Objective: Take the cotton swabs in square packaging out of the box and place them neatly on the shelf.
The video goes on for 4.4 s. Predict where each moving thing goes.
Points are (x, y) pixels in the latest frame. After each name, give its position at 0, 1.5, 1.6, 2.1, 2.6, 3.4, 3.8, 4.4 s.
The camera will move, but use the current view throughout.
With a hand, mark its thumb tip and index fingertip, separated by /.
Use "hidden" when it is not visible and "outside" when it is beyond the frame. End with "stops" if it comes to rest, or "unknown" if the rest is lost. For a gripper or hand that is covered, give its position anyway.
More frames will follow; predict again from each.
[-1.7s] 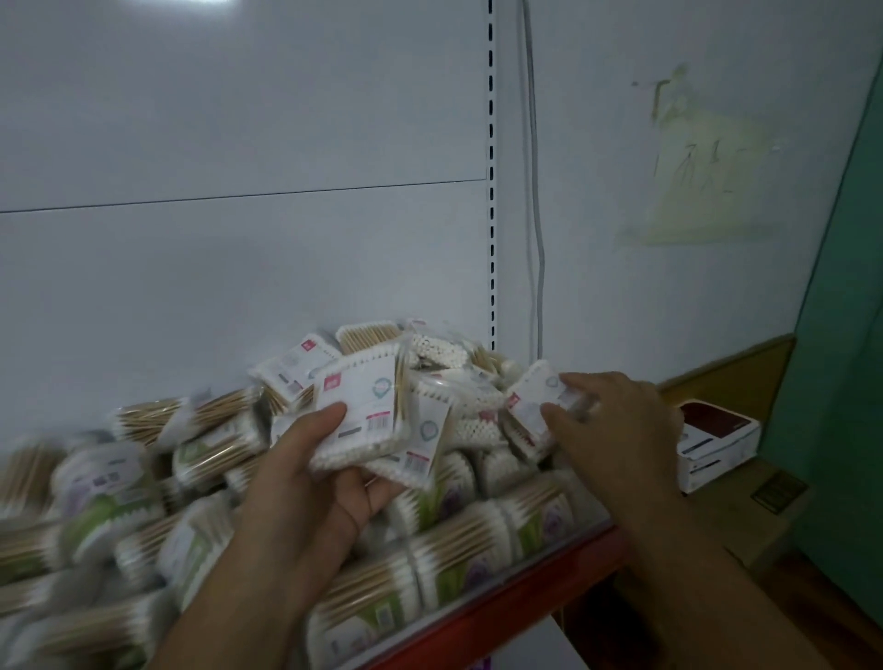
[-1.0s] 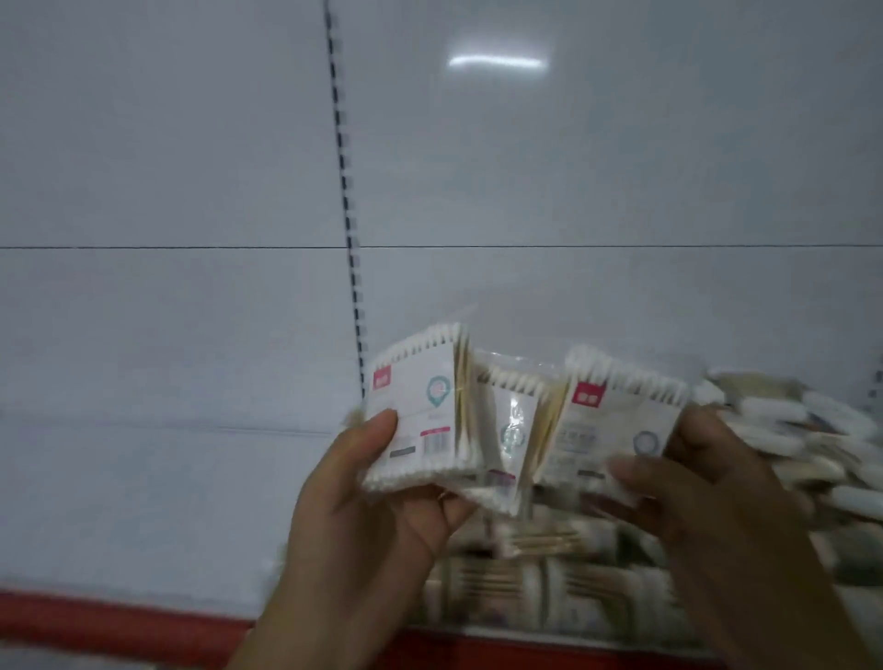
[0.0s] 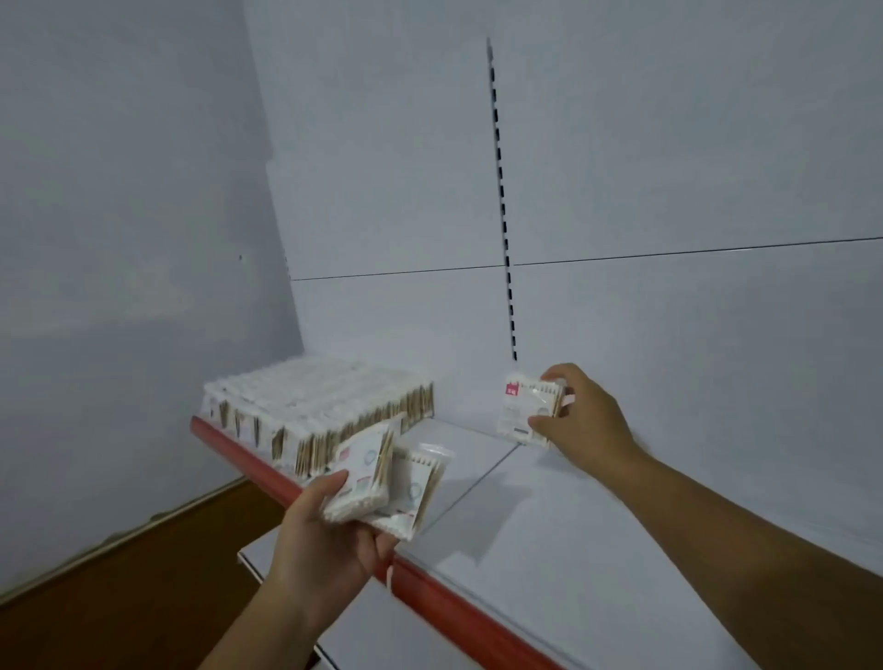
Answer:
square cotton swab pack: (362, 472) (427, 388) (428, 387) (451, 415) (460, 364) (418, 394) hidden hidden
square cotton swab pack: (411, 490) hidden hidden (433, 391) (433, 391) hidden hidden hidden
square cotton swab pack: (533, 409) (466, 401) (469, 404) (462, 401) (462, 401) (462, 401) hidden hidden
left hand: (355, 476)/(390, 454) (428, 397)/(437, 384) (427, 395)/(434, 383) (439, 427)/(454, 403) (440, 421)/(446, 408) (440, 419)/(445, 425) outside unknown
right hand: (531, 418)/(537, 383) (468, 402)/(477, 390) (471, 420)/(480, 402) (449, 358)/(460, 360) (465, 360)/(478, 348) (522, 419)/(511, 385) unknown

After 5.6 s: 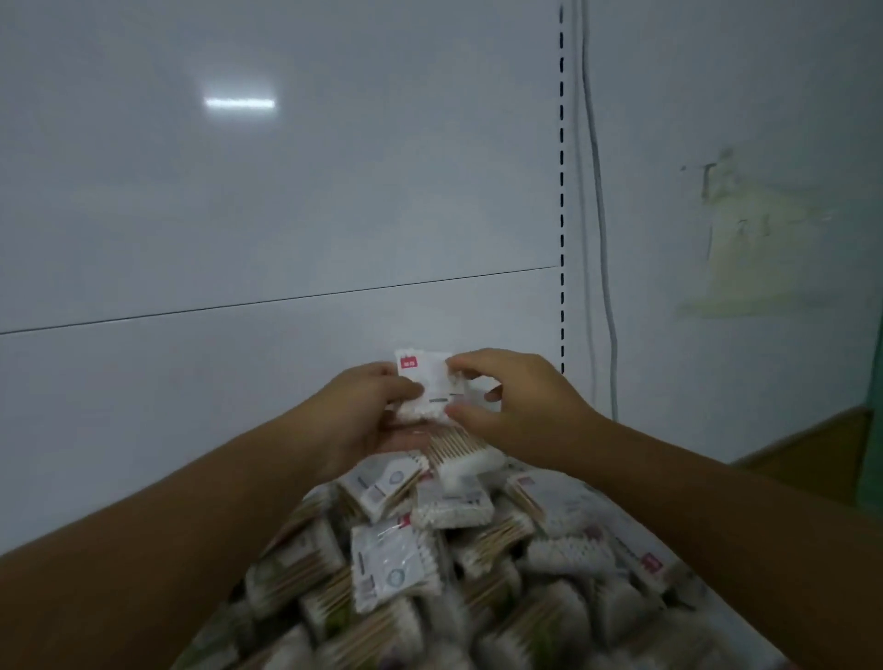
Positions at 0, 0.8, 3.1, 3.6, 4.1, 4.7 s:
square cotton swab pack: (428, 384) (266, 397) hidden hidden hidden hidden
square cotton swab pack: (459, 455) (308, 434) hidden hidden hidden hidden
left hand: (419, 392)/(432, 386) (256, 392)/(288, 393) unknown
right hand: (440, 405)/(442, 360) (373, 440)/(393, 405) unknown

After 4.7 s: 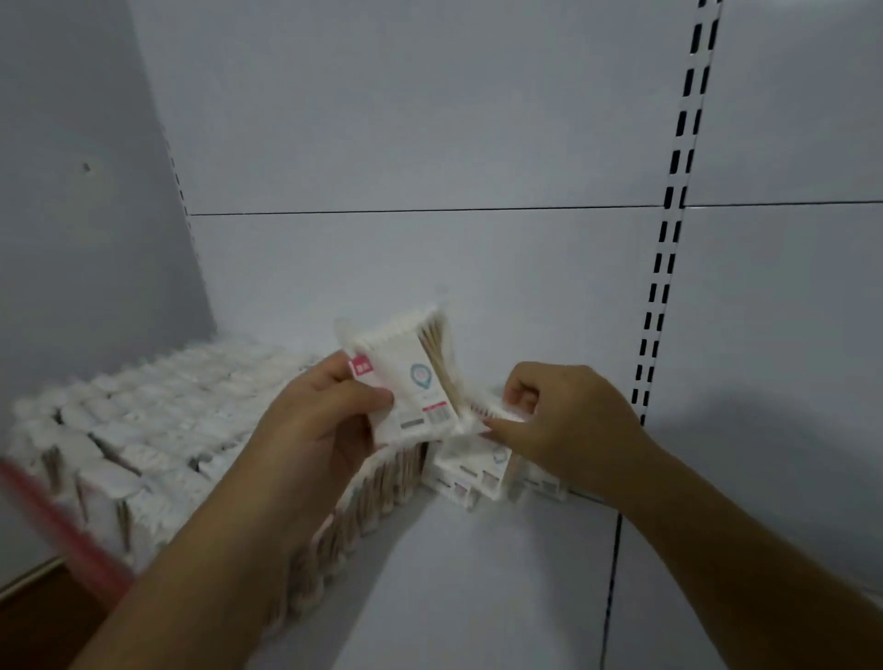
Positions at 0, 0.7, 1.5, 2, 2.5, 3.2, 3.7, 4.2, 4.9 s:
square cotton swab pack: (404, 380) (445, 471) (436, 476) hidden hidden hidden hidden hidden hidden
left hand: (397, 419)/(421, 369) (406, 505)/(434, 455) (592, 538)/(577, 536) unknown
right hand: (475, 416)/(514, 406) (441, 454)/(459, 423) (659, 534)/(652, 512) unknown

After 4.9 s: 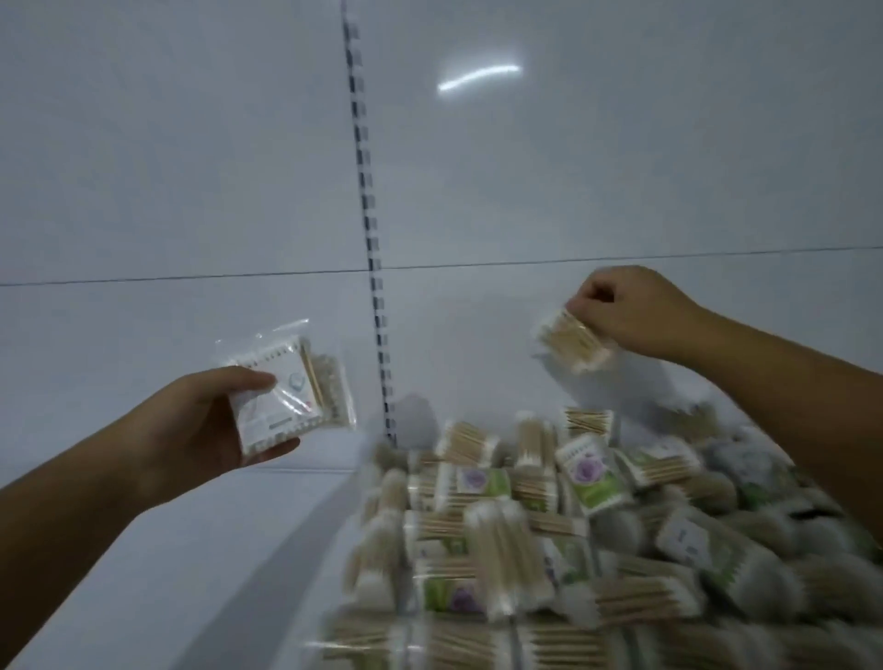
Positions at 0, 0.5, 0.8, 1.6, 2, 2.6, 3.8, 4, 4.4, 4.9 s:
square cotton swab pack: (276, 397) outside outside outside outside outside outside outside outside outside
square cotton swab pack: (328, 390) outside outside outside outside outside hidden hidden hidden hidden
square cotton swab pack: (575, 340) outside outside outside outside outside hidden hidden hidden hidden
left hand: (273, 392)/(303, 369) outside outside outside outside outside outside outside outside outside
right hand: (567, 300)/(575, 315) outside outside outside outside outside outside outside outside outside

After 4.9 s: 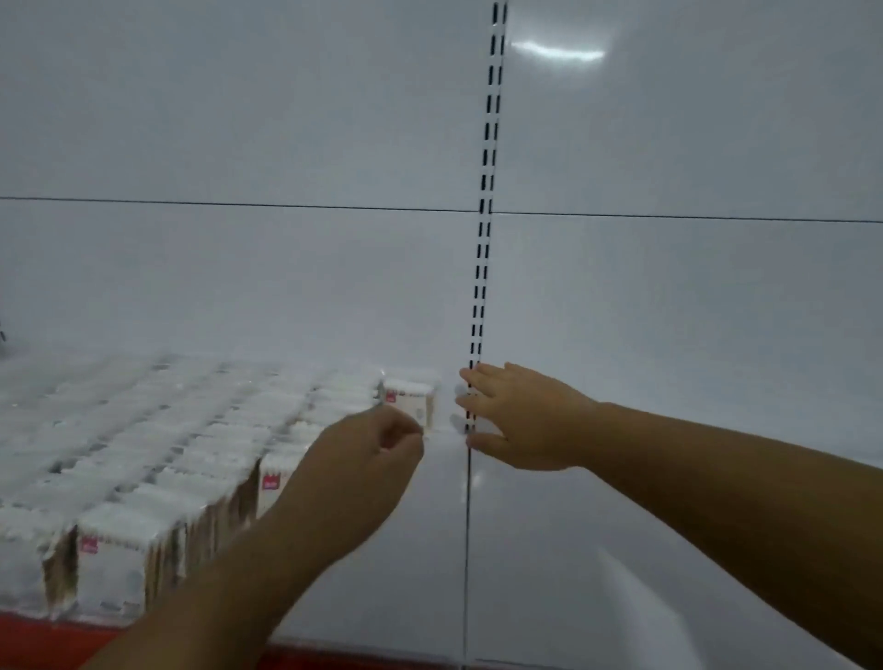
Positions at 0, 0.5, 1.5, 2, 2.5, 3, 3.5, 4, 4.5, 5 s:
square cotton swab pack: hidden hidden outside outside outside outside outside outside outside (445, 602)
square cotton swab pack: hidden hidden hidden outside outside outside outside outside outside (468, 623)
square cotton swab pack: hidden hidden hidden outside outside outside outside outside outside (545, 478)
left hand: (411, 431)/(422, 438) outside outside outside outside outside outside outside outside (449, 594)/(426, 575)
right hand: (462, 429)/(452, 382) outside outside outside outside outside outside outside outside (603, 469)/(599, 417)

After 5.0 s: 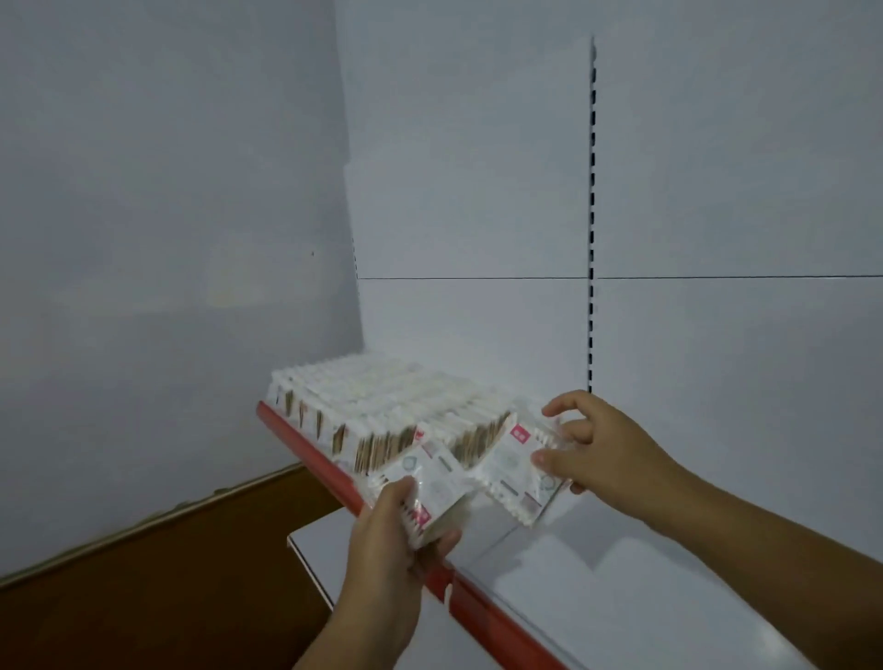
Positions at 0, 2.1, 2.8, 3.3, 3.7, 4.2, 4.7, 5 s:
square cotton swab pack: (421, 490) (472, 434) (402, 456) (414, 476) (393, 469) (395, 476) hidden hidden
square cotton swab pack: (444, 525) (405, 461) hidden hidden hidden hidden hidden hidden
left hand: (416, 480)/(423, 479) (414, 449)/(435, 425) (363, 448)/(400, 400) (371, 461)/(399, 406) (367, 465)/(398, 399) (388, 488)/(435, 419) (544, 412)/(566, 372) outside
right hand: (529, 458)/(539, 424) (441, 393)/(442, 394) (384, 423)/(388, 415) (383, 481)/(396, 436) (354, 471)/(374, 423) (446, 413)/(459, 423) (688, 487)/(725, 432) unknown

